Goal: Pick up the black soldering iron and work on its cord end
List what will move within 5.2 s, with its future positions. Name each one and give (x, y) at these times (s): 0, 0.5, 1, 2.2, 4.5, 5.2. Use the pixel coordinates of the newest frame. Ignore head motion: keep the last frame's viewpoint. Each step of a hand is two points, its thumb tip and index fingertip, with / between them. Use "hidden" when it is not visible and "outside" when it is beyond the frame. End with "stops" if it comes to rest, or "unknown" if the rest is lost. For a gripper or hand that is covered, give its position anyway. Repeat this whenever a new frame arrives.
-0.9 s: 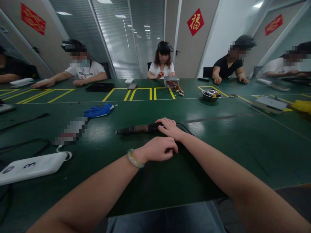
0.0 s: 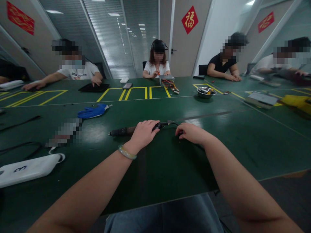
black corded soldering iron: (136, 130) (137, 133) (137, 133) (136, 132) hidden (231, 115)
left hand: (159, 129)/(160, 122) (162, 134)/(164, 127) (163, 136)/(166, 131) (162, 135)/(166, 131) (164, 148)/(170, 151) (166, 148)/(172, 150)
right hand: (181, 137)/(177, 136) (176, 134)/(175, 133) (175, 135)/(175, 135) (169, 131)/(166, 127) unknown

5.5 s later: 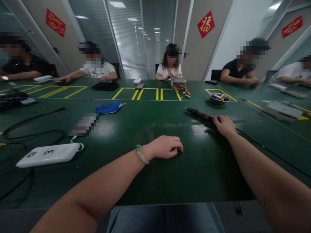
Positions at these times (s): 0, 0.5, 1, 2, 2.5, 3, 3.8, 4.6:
black corded soldering iron: (206, 118) (157, 128) (156, 129) (153, 132) (153, 132) (149, 132) (147, 131) (146, 131)
left hand: (177, 149)/(182, 152) (169, 134)/(172, 119) (173, 135)/(172, 125) (176, 139)/(178, 127) (179, 136)/(178, 130) (172, 137)/(174, 133) (174, 136)/(176, 134) (174, 136)/(176, 135)
right hand: (214, 117)/(216, 118) (170, 130)/(170, 125) (192, 142)/(194, 139) (189, 136)/(191, 135) (187, 138)/(189, 138) (186, 141)/(186, 141) (186, 137)/(184, 136) (180, 136)/(179, 136)

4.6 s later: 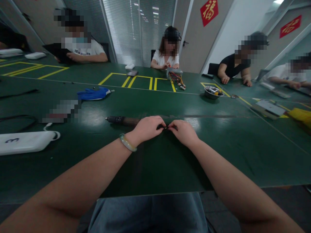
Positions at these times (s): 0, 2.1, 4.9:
left hand: (163, 128)/(165, 127) (172, 156)/(167, 153) (172, 155)/(167, 152)

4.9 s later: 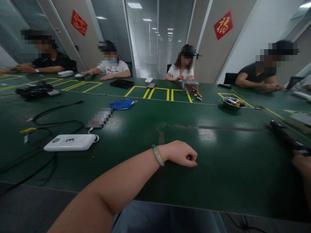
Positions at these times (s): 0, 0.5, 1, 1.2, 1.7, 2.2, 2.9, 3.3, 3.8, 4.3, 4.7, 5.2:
black corded soldering iron: hidden (206, 123) (177, 123) (178, 124) (167, 133) (166, 132) (166, 131) (165, 132) (165, 133) (165, 130) (163, 134) (161, 133)
left hand: (197, 166)/(191, 163) (197, 166)/(191, 162) (197, 161)/(190, 158) (196, 160)/(191, 158) (196, 148)/(192, 150) (193, 145)/(191, 147) (192, 143)/(190, 146) (192, 144)/(189, 147) (193, 144)/(190, 147) (193, 139)/(193, 133) (190, 140)/(188, 131) (190, 140)/(188, 132)

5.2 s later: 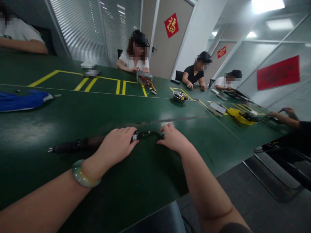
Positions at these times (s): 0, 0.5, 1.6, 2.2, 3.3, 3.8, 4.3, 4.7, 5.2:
black corded soldering iron: (99, 141) (101, 140) (94, 141) (95, 141) (96, 141) (97, 141) (107, 139) (172, 124) (212, 127)
left hand: (139, 141)/(137, 132) (139, 139)/(142, 132) (132, 138)/(138, 132) (133, 137)/(138, 132) (133, 137)/(138, 133) (133, 139)/(138, 133) (143, 164)/(148, 164) (141, 163)/(145, 161) (143, 162)/(147, 160)
right hand: (158, 142)/(161, 132) (153, 136)/(151, 131) (148, 143)/(147, 141) (148, 135)/(147, 134) (144, 134)/(143, 133) (142, 134)/(141, 132) (147, 131)/(147, 130) (193, 130)/(194, 129) (225, 143)/(228, 146)

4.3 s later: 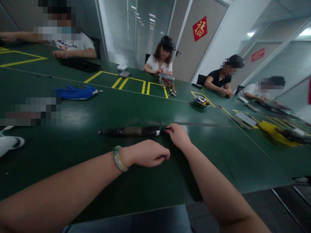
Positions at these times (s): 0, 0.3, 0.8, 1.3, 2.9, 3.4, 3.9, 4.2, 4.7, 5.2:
black corded soldering iron: (133, 131) (190, 128) (237, 139) (238, 139) hidden (215, 131) (134, 131) (133, 134) (132, 133) (130, 141)
left hand: (163, 159)/(168, 160) (162, 158)/(165, 157) (164, 157)/(166, 156) (164, 157)/(167, 157) (163, 157)/(167, 156) (164, 158)/(168, 156) (156, 128)/(161, 123) (162, 135)/(166, 129) (166, 137)/(167, 130) (168, 150)/(167, 140)
right hand: (167, 130)/(167, 129) (214, 138)/(214, 137) (252, 160)/(255, 165) (252, 156)/(264, 161) unknown

